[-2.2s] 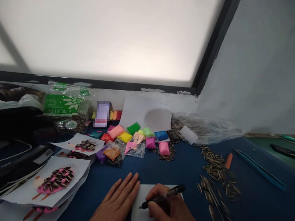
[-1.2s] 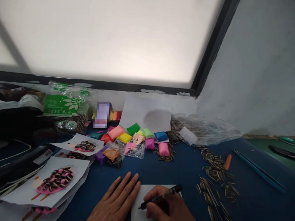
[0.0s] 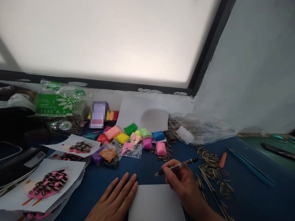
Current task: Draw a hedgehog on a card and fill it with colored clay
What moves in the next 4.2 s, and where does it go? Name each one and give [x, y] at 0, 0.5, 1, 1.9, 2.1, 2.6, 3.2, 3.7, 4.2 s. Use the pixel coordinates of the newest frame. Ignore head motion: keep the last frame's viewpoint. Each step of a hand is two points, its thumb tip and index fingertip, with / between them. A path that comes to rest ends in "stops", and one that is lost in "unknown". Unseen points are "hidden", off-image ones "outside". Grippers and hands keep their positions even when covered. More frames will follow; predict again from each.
black pen: [177, 167] [157, 191] [159, 195] [157, 196] [157, 196] [157, 197] [157, 198] [158, 202] [159, 202]
left hand: outside/[142, 186] outside/[139, 184] outside/[139, 183] outside/[140, 185] [133, 220]/[140, 185] [135, 217]/[142, 185] outside/[140, 186] outside/[140, 185] outside/[140, 186]
right hand: [160, 167]/[161, 175] [140, 198]/[140, 201] [140, 203]/[141, 202] [140, 207]/[140, 204] [141, 206]/[140, 204] [141, 208]/[139, 204] [142, 208]/[137, 206] [145, 208]/[140, 209] [145, 208]/[141, 209]

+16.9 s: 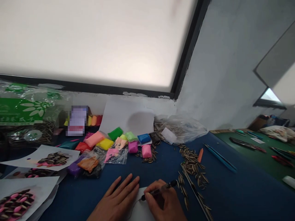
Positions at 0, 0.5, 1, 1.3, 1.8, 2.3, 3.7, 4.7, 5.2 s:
black pen: [158, 191] [160, 191] [163, 190] [163, 190] [166, 190] [169, 191] [174, 195] [177, 197] [178, 199]
left hand: [135, 211]/[141, 185] [136, 217]/[143, 185] outside/[143, 186] outside/[143, 185] outside/[144, 185] stops
right hand: [147, 191]/[144, 196] [149, 191]/[146, 196] [150, 187]/[149, 195] [151, 188]/[149, 195] [154, 188]/[152, 194] [157, 189]/[155, 197] [161, 192]/[160, 202] [164, 194]/[165, 205] [165, 197]/[167, 207]

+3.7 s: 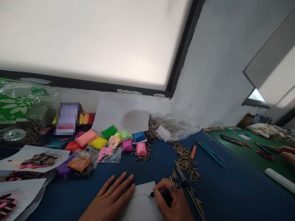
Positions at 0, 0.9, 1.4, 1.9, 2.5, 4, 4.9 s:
black pen: [167, 190] [170, 193] [171, 195] [171, 196] [171, 196] [147, 220] outside
right hand: [155, 188]/[154, 198] [158, 190]/[159, 201] [159, 193]/[160, 203] [160, 195]/[163, 205] [160, 196]/[163, 206] outside outside

